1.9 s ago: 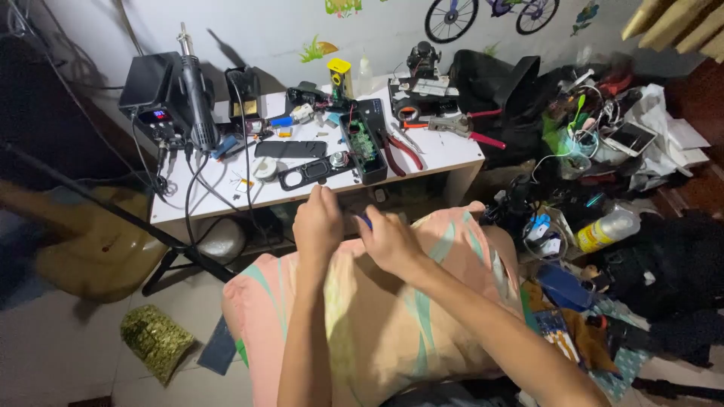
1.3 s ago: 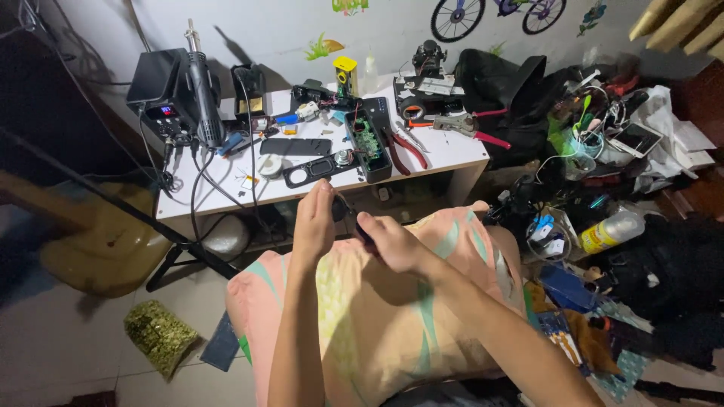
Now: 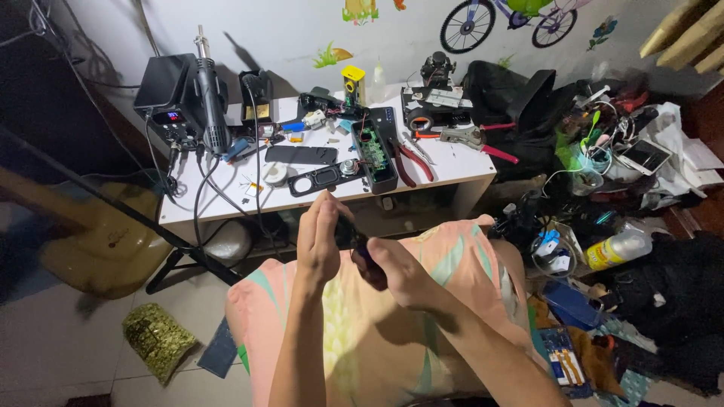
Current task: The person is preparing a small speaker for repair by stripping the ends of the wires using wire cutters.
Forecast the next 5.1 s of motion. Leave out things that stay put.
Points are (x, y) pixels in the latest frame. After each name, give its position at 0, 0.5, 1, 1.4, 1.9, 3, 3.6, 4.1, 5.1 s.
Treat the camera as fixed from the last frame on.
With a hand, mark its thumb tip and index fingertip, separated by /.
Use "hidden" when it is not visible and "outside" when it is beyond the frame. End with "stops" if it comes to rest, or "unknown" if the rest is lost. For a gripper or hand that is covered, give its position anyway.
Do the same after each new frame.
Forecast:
small round speaker driver: (344, 233) (354, 250) (358, 260) (355, 267) (333, 263) (323, 197) (312, 190) (305, 201) (307, 202)
blue-handled wire cutters: (366, 263) (373, 277) (382, 293) (380, 305) (422, 310) (440, 164) (422, 154) (429, 144) hidden
left hand: (326, 202)/(350, 221) (345, 218)/(368, 241) (347, 232)/(366, 251) (336, 245)/(363, 263) (303, 244)/(343, 260) (342, 203)/(334, 190) (332, 192)/(313, 181) (325, 202)/(311, 188) (328, 203)/(303, 188)
right hand: (376, 235)/(367, 274) (388, 249)/(377, 300) (386, 265)/(390, 316) (378, 278)/(391, 331) (421, 302)/(434, 357) (424, 156)/(430, 144) (414, 147)/(403, 131) (428, 135)/(408, 124) (408, 127)/(416, 132)

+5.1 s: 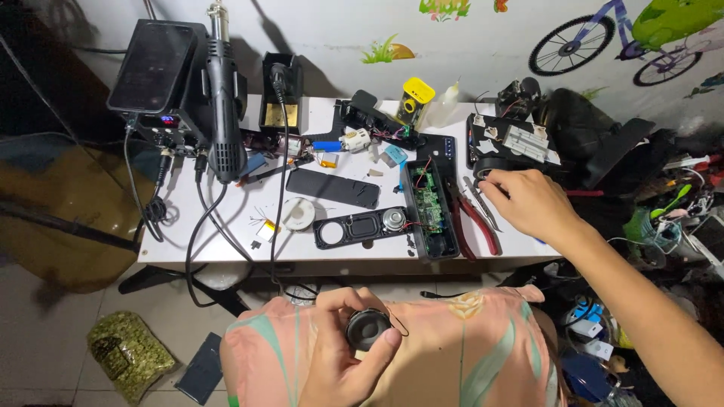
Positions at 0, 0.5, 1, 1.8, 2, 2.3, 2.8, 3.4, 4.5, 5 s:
small round speaker driver: (368, 329) (366, 285) (295, 237) (325, 221) (327, 223) (326, 224) (326, 225) (325, 227) (320, 218) (314, 221)
left hand: (396, 332)/(364, 306) (385, 304)/(357, 265) (310, 257)/(293, 222) (323, 235)/(328, 207) (311, 236)/(324, 214) (309, 238)/(324, 214) (310, 242)/(326, 217) (314, 245)/(320, 223) (307, 224)/(310, 192) (330, 246)/(296, 215)
right hand: (488, 187)/(493, 191) (478, 201)/(491, 197) (456, 202)/(456, 201) (453, 216)/(440, 218) (462, 222)/(452, 225) (464, 225)/(453, 230) (465, 226)/(454, 233) (461, 234)/(452, 240) (346, 241)/(339, 222) (327, 228)/(318, 210)

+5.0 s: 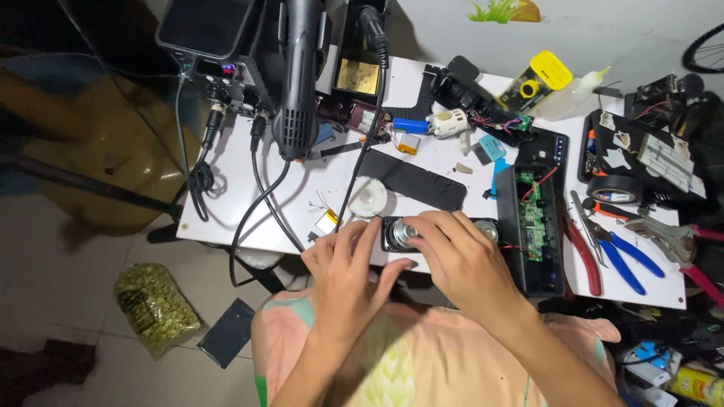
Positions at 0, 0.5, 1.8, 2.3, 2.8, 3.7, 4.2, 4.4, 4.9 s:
small round speaker driver: (403, 233) (398, 230) (392, 232) (400, 234) (411, 242) (409, 246) (412, 248) (412, 249) (408, 235)
black speaker mounting panel: (441, 231) (442, 230) (435, 230) (441, 222) (452, 244) (450, 244) (451, 240) (451, 243) (444, 234)
left hand: (412, 261)/(378, 218) (404, 255)/(383, 213) (394, 252)/(377, 212) (398, 249)/(382, 216) (397, 272)/(387, 244) (397, 266)/(384, 252) (403, 261)/(385, 244) (402, 266)/(384, 247) (400, 258)/(384, 239)
right hand: (416, 242)/(410, 219) (408, 245)/(405, 221) (410, 248)/(400, 227) (410, 257)/(413, 228) (406, 256)/(413, 241) (400, 256)/(415, 246) (407, 264)/(421, 251) (406, 262)/(418, 251) (409, 246)/(420, 237)

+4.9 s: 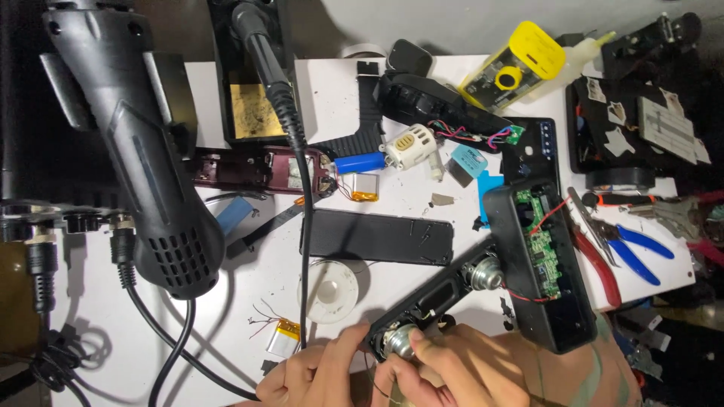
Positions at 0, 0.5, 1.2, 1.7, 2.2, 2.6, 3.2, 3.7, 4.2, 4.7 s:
small round speaker driver: (400, 340) (404, 341) (399, 345) (410, 353) (406, 355) (404, 358) (420, 361) outside (598, 405) outside
black speaker mounting panel: (438, 298) (442, 298) (438, 302) (449, 303) (441, 307) (438, 307) (443, 304) (451, 339) (465, 334) (470, 328)
left hand: (395, 355)/(366, 328) (396, 361)/(371, 324) (389, 362)/(368, 325) (396, 370)/(384, 328) (387, 369)/(381, 349) (385, 367)/(379, 355) (389, 360)/(388, 335) (395, 391)/(390, 375) (411, 403)/(411, 396) (411, 395)/(398, 369)
right hand: (404, 348)/(418, 342) (402, 352)/(420, 348) (395, 364)/(417, 356) (408, 368)/(425, 356) (401, 370)/(419, 365) (405, 374)/(417, 369) (423, 380)/(437, 370) outside/(539, 404) outside/(599, 393) outside

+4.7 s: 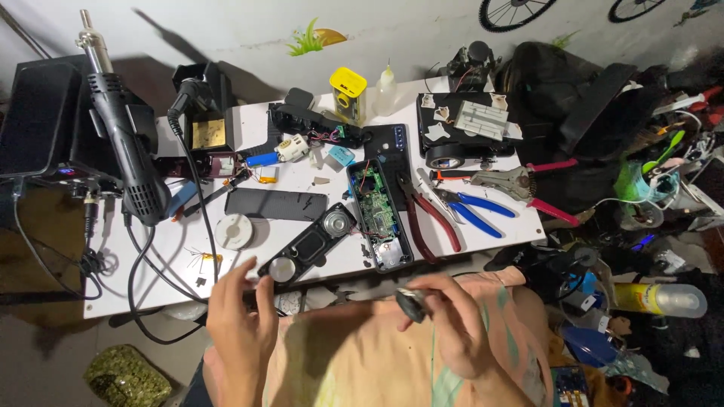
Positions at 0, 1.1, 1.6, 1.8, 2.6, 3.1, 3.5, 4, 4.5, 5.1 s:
small round speaker driver: (411, 305) (356, 321) outside outside outside outside outside (312, 309) (298, 284) (299, 297)
blue-handled wire cutters: (471, 209) (471, 209) (471, 209) (462, 198) (474, 219) (460, 325) (493, 313) (383, 271) (401, 265) (394, 265)
left hand: (266, 280)/(253, 261) (349, 345)/(349, 297) outside/(343, 382) outside outside outside outside (297, 296)/(301, 264) (315, 281)/(320, 271) (331, 276)/(332, 280)
right hand: (429, 298)/(412, 287) (448, 263)/(451, 246) (487, 216)/(490, 187) (475, 212)/(478, 194) (488, 243)/(478, 254) (434, 358)/(439, 333) (453, 359)/(446, 345) (369, 312)/(398, 302) (376, 287)/(403, 291) (370, 288)/(395, 292)

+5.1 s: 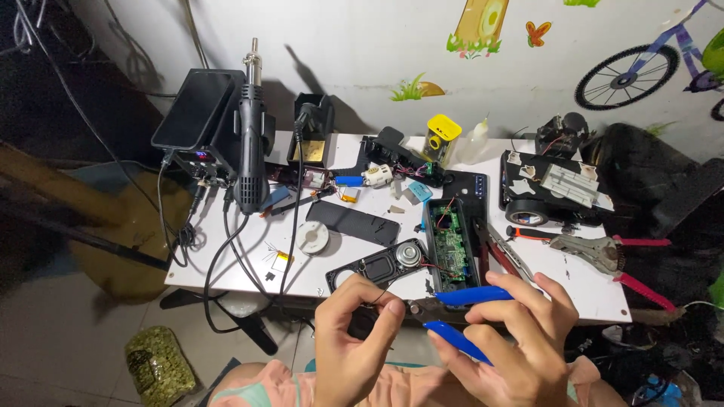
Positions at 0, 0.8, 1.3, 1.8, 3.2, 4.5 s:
small round speaker driver: (363, 322) (445, 292) (517, 245) (405, 350) outside (409, 359)
blue-handled wire cutters: (457, 315) (651, 286) (717, 290) (490, 378) (472, 400) (481, 370)
left hand: (398, 309)/(397, 314) (474, 286)/(472, 282) (534, 254)/(541, 239) (401, 356)/(390, 324) outside (419, 379)/(423, 343)
right hand: (433, 332)/(459, 342) (613, 294)/(649, 313) (674, 286)/(682, 309) (474, 399)/(498, 403) outside/(468, 405) (461, 390)/(491, 393)

